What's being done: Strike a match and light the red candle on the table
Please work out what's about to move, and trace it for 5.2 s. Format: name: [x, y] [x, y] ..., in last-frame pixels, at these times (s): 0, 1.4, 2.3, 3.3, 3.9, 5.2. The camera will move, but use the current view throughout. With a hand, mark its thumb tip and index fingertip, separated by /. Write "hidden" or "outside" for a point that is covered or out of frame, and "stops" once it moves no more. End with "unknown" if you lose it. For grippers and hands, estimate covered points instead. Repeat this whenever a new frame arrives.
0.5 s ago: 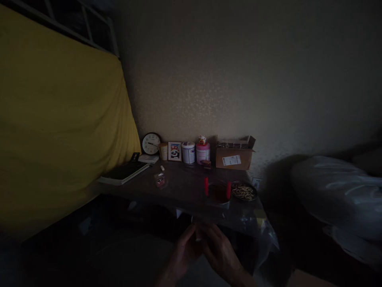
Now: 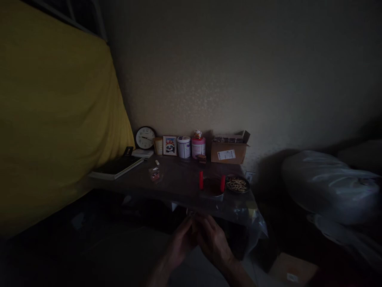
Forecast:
small brown matchbox: [193, 223] [198, 241] [197, 235] [199, 240] [197, 235] [192, 226]
left hand: [191, 219]/[199, 214] [195, 230]/[201, 233] [193, 227]/[200, 221] [196, 229]/[203, 224] [195, 227]/[201, 222] [188, 220]/[193, 212]
right hand: [199, 230]/[192, 219] [202, 229]/[200, 231] [208, 219]/[204, 221] [208, 227]/[201, 227] [211, 226]/[203, 226] [197, 236]/[198, 214]

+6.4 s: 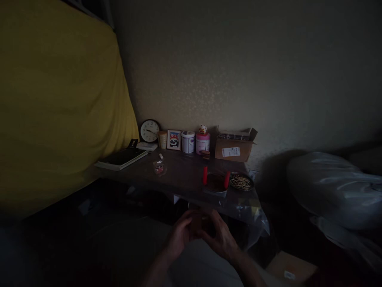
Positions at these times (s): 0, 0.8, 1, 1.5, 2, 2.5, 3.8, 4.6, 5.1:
small brown matchbox: [196, 223] [197, 223] [197, 223] [200, 219] [201, 219] [201, 217] [202, 216] [206, 211] [205, 212]
left hand: [192, 218]/[197, 211] [193, 218]/[197, 216] [192, 218]/[197, 217] [191, 215]/[196, 212] [198, 223]/[198, 214] [195, 218]/[197, 215] [196, 219]/[198, 216] [200, 209]/[203, 204] [200, 208]/[202, 206]
right hand: [200, 231]/[200, 212] [200, 231]/[199, 215] [200, 230]/[200, 214] [204, 222]/[203, 211] [203, 224]/[202, 212] [215, 211]/[212, 212] [214, 212]/[212, 214] [217, 213]/[211, 208] [224, 208]/[219, 205]

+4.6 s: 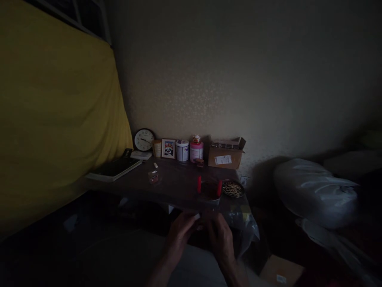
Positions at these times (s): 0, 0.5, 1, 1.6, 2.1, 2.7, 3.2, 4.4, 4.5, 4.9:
small brown matchbox: [199, 219] [199, 220] [201, 222] [200, 224] [201, 223] [199, 221] [201, 221] [190, 222] stops
left hand: [194, 218]/[197, 213] [194, 217]/[196, 215] [196, 220]/[199, 216] [194, 222]/[198, 216] [196, 220]/[200, 217] [194, 219]/[196, 217] [196, 219]/[199, 216] [185, 220]/[185, 219] stops
right hand: [209, 220]/[204, 216] [217, 215]/[212, 212] [209, 222]/[205, 220] [208, 224]/[204, 218] [211, 225]/[206, 219] [217, 216]/[215, 214] [213, 224]/[209, 220] [221, 214]/[219, 213] unknown

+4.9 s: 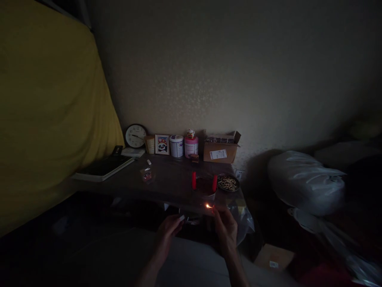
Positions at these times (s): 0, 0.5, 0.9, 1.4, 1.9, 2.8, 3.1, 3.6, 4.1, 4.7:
wooden matchstick: [211, 207] [207, 199] [203, 191] [201, 183] [202, 177] [197, 172] [197, 171] [197, 171] [197, 171] [210, 194]
right hand: [215, 209]/[213, 209] [211, 202]/[210, 202] [207, 196]/[208, 194] [207, 187]/[207, 186] [207, 179]/[206, 180] [202, 173]/[201, 173] [202, 172]/[200, 173] [201, 172]/[200, 173] [201, 172]/[200, 172] [216, 194]/[217, 198]

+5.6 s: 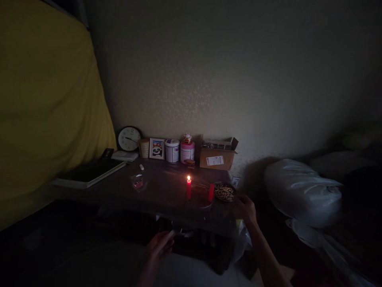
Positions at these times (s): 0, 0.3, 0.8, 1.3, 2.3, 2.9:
small brown matchbox: [173, 234] [175, 232] [175, 233] [177, 237] [179, 242] [179, 241]
wooden matchstick: [231, 198] [227, 187] hidden hidden hidden hidden
left hand: [169, 233]/[170, 232] [171, 233]/[169, 233] [172, 232]/[170, 233] [180, 240]/[178, 239] [180, 245]/[177, 240] [179, 244]/[176, 241]
right hand: [235, 197]/[234, 197] [229, 188]/[228, 187] [231, 190]/[229, 189] [180, 242]/[178, 237] [181, 243]/[179, 244] [182, 242]/[179, 245]

